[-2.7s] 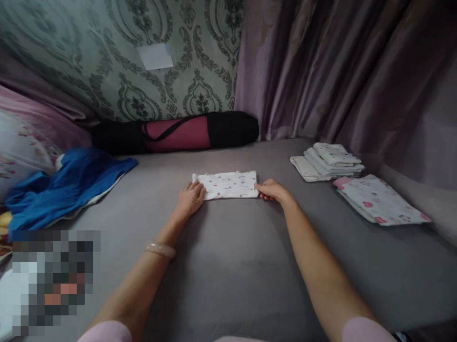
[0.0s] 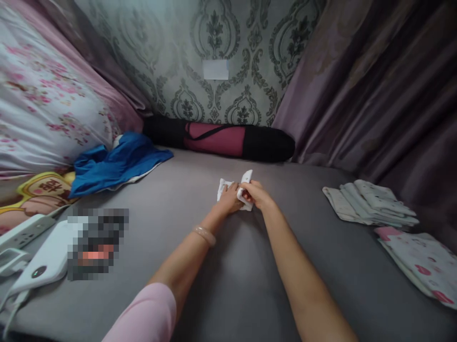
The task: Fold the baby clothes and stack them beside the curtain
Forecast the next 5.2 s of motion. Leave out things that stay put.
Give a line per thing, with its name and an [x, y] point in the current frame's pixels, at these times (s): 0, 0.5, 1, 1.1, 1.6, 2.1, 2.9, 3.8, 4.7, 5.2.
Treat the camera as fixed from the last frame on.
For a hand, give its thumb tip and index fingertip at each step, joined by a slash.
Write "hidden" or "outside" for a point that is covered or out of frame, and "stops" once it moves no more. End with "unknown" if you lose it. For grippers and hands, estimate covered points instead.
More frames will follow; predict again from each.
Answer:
white patterned baby garment: [241, 190] [236, 190] [234, 192] [233, 193] [230, 193] [236, 192] [235, 193] [247, 202] [260, 219] [254, 218]
left hand: [243, 200]/[245, 190] [217, 187]/[220, 193] [222, 193]/[221, 195] [222, 194]/[221, 196] [220, 194]/[219, 190] [209, 193]/[215, 188] [208, 191]/[212, 186] [241, 203]/[241, 202] [261, 219]/[255, 204] [274, 218]/[269, 205]
right hand: [241, 186]/[241, 187] [221, 190]/[224, 191] [230, 185]/[226, 187] [240, 179]/[236, 177] [231, 188]/[235, 182] [218, 191]/[222, 182] [219, 198]/[217, 199] [259, 207]/[256, 204] [284, 227]/[285, 219] [289, 226]/[290, 219]

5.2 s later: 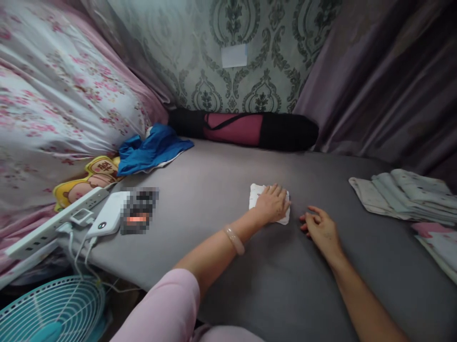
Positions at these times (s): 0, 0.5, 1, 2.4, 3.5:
white patterned baby garment: [268, 203] [266, 201] [272, 205] [286, 219] outside
left hand: [289, 204]/[284, 192] [301, 214]/[293, 199] [267, 188]/[260, 185] [282, 201]/[288, 199] [269, 198]/[280, 202]
right hand: [305, 213]/[307, 207] [304, 212]/[309, 206] [302, 213]/[303, 210] [299, 216]/[291, 216] outside

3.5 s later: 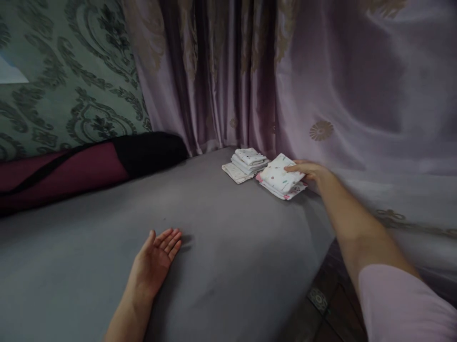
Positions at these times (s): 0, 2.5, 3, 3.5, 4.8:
white patterned baby garment: [281, 174] hidden hidden hidden [268, 184]
blue Pepsi T-shirt: hidden hidden outside outside [96, 273]

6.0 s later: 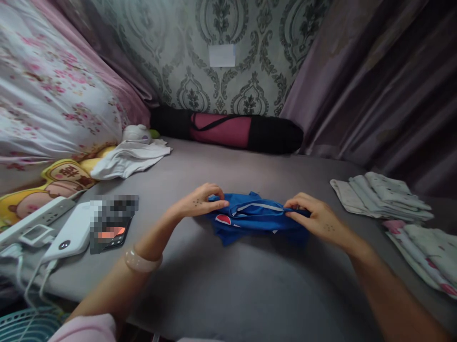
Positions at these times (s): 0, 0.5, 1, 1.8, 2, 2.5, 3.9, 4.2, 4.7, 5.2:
blue Pepsi T-shirt: [256, 219] [250, 221] [251, 216] [254, 218] [261, 203] [273, 171] [276, 204] [247, 238] [244, 236] [241, 225]
left hand: [227, 207]/[222, 205] [224, 191]/[225, 189] [231, 183]/[227, 190] [225, 192]/[223, 191] [230, 153]/[228, 154] [243, 83]/[245, 81] [186, 20]/[199, 25] [224, 154]/[224, 155] [230, 170]/[228, 172] [229, 164]/[226, 166]
right hand: [287, 211]/[283, 210] [288, 211]/[281, 206] [288, 206]/[281, 202] [292, 199]/[282, 197] [322, 162]/[310, 161] [354, 104]/[340, 107] unknown

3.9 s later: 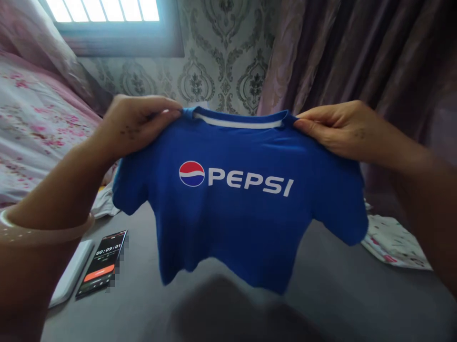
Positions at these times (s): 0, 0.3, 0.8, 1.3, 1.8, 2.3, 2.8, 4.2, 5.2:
blue Pepsi T-shirt: [236, 202] [233, 248] [235, 255] [231, 245] [236, 250] [239, 250] [236, 250] [240, 252] [242, 238]
left hand: [177, 120]/[183, 115] [207, 179]/[207, 180] [215, 193]/[214, 196] [214, 188]/[212, 190] [244, 195]/[248, 195] [252, 200]/[250, 194] [252, 200]/[250, 194] [224, 186]/[226, 183] [191, 206]/[190, 204]
right hand: [295, 125]/[283, 129] [258, 179]/[257, 182] [252, 195]/[252, 196] [249, 189]/[253, 193] [261, 196]/[267, 196] [270, 193]/[276, 198] [275, 197]/[276, 197] [261, 202]/[265, 197] [216, 196]/[213, 191]

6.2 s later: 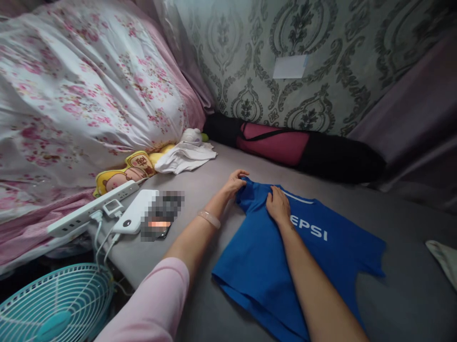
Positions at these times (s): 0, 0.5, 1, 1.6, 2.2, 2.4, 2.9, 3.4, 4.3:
blue Pepsi T-shirt: [294, 261] [294, 261] [289, 263] [287, 257] [288, 259] [289, 260] [291, 265] [294, 271] [291, 262]
left hand: [246, 185]/[250, 176] [238, 181]/[244, 176] [233, 180]/[235, 179] [226, 220]/[223, 215] [223, 280]/[226, 256] [220, 274]/[227, 254] [212, 280]/[220, 271] [212, 284]/[220, 283] [265, 278]/[267, 251]
right hand: [271, 194]/[271, 186] [267, 193]/[271, 187] [261, 194]/[266, 186] [333, 246]/[327, 238] outside outside outside outside [312, 282]/[318, 259]

